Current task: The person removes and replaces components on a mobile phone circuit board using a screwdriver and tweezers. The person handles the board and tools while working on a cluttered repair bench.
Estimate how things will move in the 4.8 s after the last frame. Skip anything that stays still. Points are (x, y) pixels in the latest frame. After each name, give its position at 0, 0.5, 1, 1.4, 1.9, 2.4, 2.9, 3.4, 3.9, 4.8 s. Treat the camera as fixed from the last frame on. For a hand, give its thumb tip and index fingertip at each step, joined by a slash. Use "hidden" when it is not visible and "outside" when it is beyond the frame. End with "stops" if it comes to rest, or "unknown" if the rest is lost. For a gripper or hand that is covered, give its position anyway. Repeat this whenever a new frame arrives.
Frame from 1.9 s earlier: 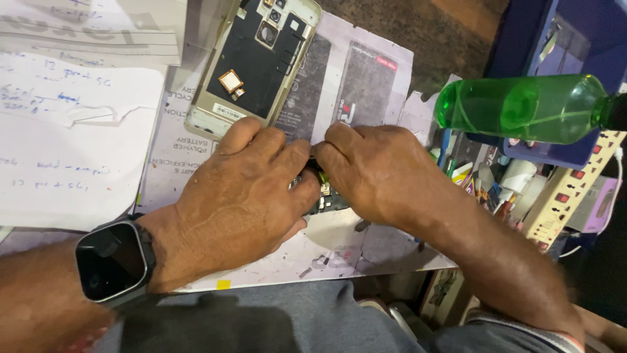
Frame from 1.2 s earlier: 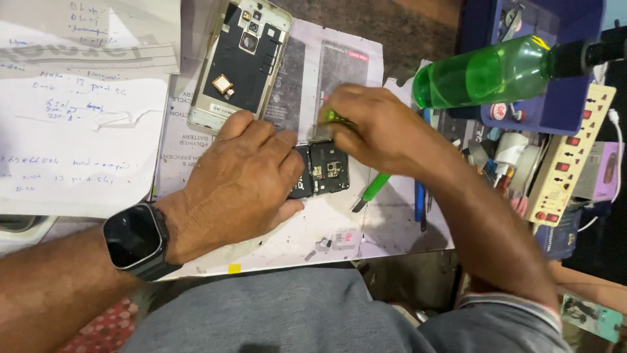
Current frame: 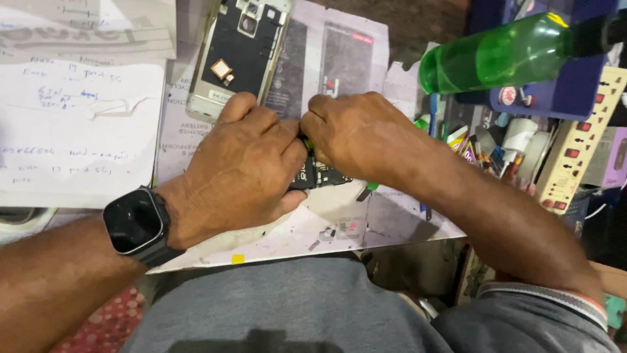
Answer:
lime-green metal precision screwdriver: (308, 144) (348, 108) (371, 121) (339, 121) (321, 118) (350, 148) (336, 142) (338, 139) (340, 134) (346, 134)
left hand: (300, 196)/(291, 153) (308, 207)/(284, 166) (300, 216)/(288, 176) (298, 215)/(301, 171) (299, 210)/(300, 166) (290, 201)/(293, 147) (288, 202)/(286, 155) (287, 198)/(286, 158) (285, 196)/(286, 155) (292, 169)/(294, 146)
right hand: (320, 145)/(323, 131) (333, 127)/(329, 117) (349, 136)/(347, 120) (337, 129)/(337, 125) (325, 129)/(332, 120) (335, 157)/(336, 143) (330, 155)/(322, 139) (323, 153)/(320, 144) (320, 150)/(320, 142) (323, 150)/(325, 144)

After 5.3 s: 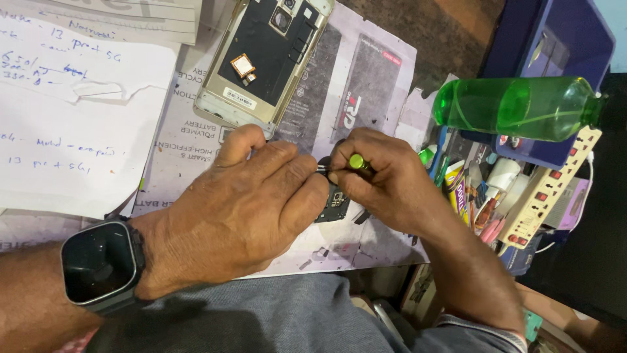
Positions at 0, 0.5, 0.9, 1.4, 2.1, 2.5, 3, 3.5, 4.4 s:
lime-green metal precision screwdriver: (360, 164) (350, 158) (354, 159) (371, 161) (424, 176) (400, 152) (402, 151) (399, 147) (394, 147)
left hand: (306, 206)/(314, 180) (289, 216)/(309, 192) (289, 225)/(312, 185) (291, 230)/(313, 184) (292, 236)/(316, 190) (292, 238)/(324, 189) (293, 235)/(322, 185) (299, 223)/(321, 176) (296, 221)/(318, 174)
right hand: (336, 178)/(337, 172) (333, 181)/(331, 177) (329, 181)/(332, 173) (350, 177)/(349, 167) (443, 174)/(427, 164) (420, 146)/(429, 131) (424, 145)/(429, 131) (418, 143)/(425, 128) (410, 146)/(417, 129)

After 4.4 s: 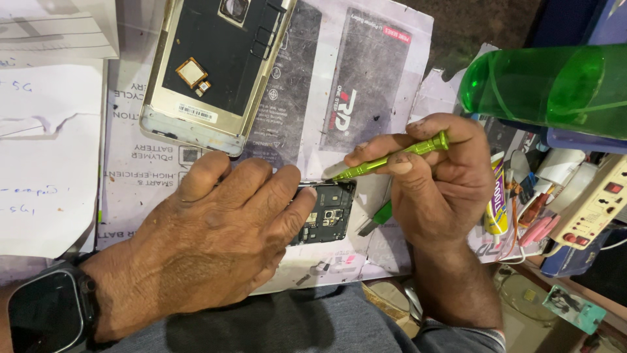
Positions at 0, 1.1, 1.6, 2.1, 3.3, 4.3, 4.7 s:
lime-green metal precision screwdriver: (386, 160) (383, 158) (384, 158) (385, 159) (382, 184) (374, 222) (372, 222)
left hand: (278, 243)/(301, 191) (278, 244)/(300, 190) (281, 248)/(301, 190) (282, 245)/(299, 190) (284, 246)/(284, 207) (278, 253)/(286, 211) (275, 251)/(291, 203)
right hand: (406, 158)/(415, 137) (403, 155)/(414, 128) (402, 154)/(412, 134) (404, 153)/(414, 132) (402, 180)/(418, 157) (381, 230)/(412, 212) (379, 228)/(410, 210)

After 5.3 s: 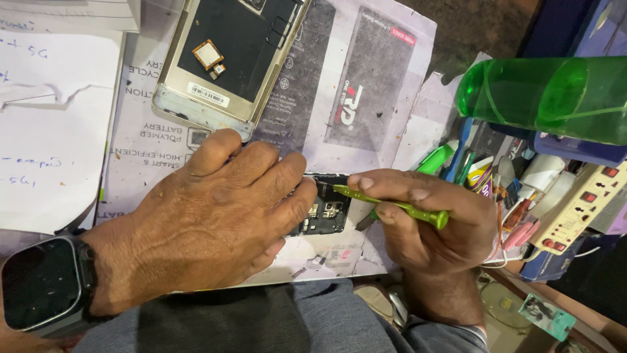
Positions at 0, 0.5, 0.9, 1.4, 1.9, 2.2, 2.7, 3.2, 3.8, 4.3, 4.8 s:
lime-green metal precision screwdriver: (385, 201) (388, 197) (388, 197) (386, 199) (393, 197) (372, 200) (317, 195) (336, 164) (408, 133) (393, 121) (392, 122)
left hand: (284, 231)/(306, 182) (281, 232)/(308, 182) (283, 228)/(306, 180) (286, 227)/(295, 184) (283, 236)/(296, 188) (280, 235)/(293, 188) (272, 245)/(289, 188) (265, 262)/(282, 205) (259, 200)/(239, 201) (263, 200)/(235, 211) (262, 205)/(232, 216)
right hand: (393, 205)/(424, 189) (394, 200)/(426, 185) (394, 199)/(427, 186) (392, 205)/(421, 191) (408, 202)/(434, 186) (342, 184)/(349, 175) (321, 188)/(315, 174) (337, 156)/(330, 142) (435, 118)/(462, 84) (418, 109)/(452, 74) (417, 110)/(450, 77)

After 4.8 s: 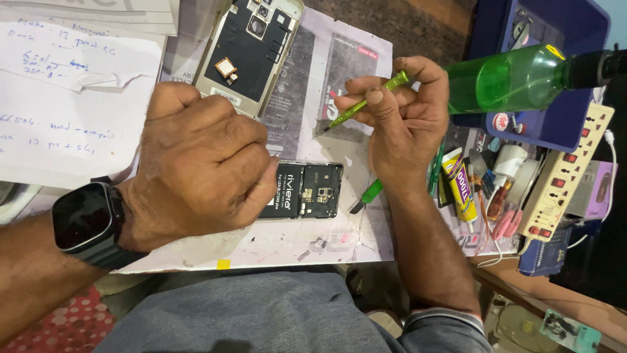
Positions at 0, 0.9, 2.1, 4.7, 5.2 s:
lime-green metal precision screwdriver: (362, 103) (359, 104) (335, 144) (369, 165) (378, 158)
right hand: (378, 90)/(398, 65) (373, 90)/(393, 70) (315, 146)/(317, 137) (356, 164)/(377, 137) (361, 162)/(375, 148)

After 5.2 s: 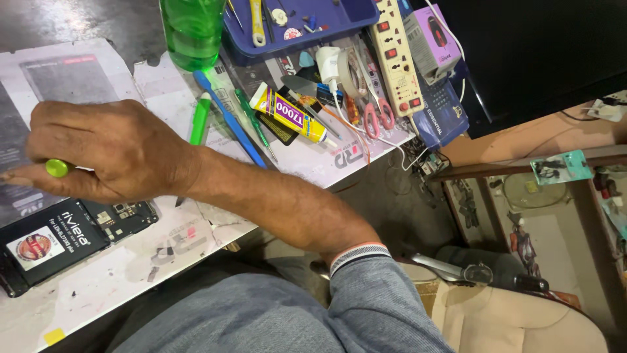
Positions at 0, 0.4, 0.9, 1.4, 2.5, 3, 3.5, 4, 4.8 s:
lime-green metal precision screwdriver: (58, 168) (51, 161) (113, 146) (85, 172) (89, 179) (103, 184) (106, 183) (122, 167) (121, 171)
right hand: (12, 187)/(44, 160) outside/(33, 161) (80, 165)/(79, 159) (73, 187)/(70, 181) (93, 194)/(82, 188) (98, 202)/(82, 196) (99, 203)/(86, 198) (112, 198)/(106, 191) (120, 199)/(117, 187)

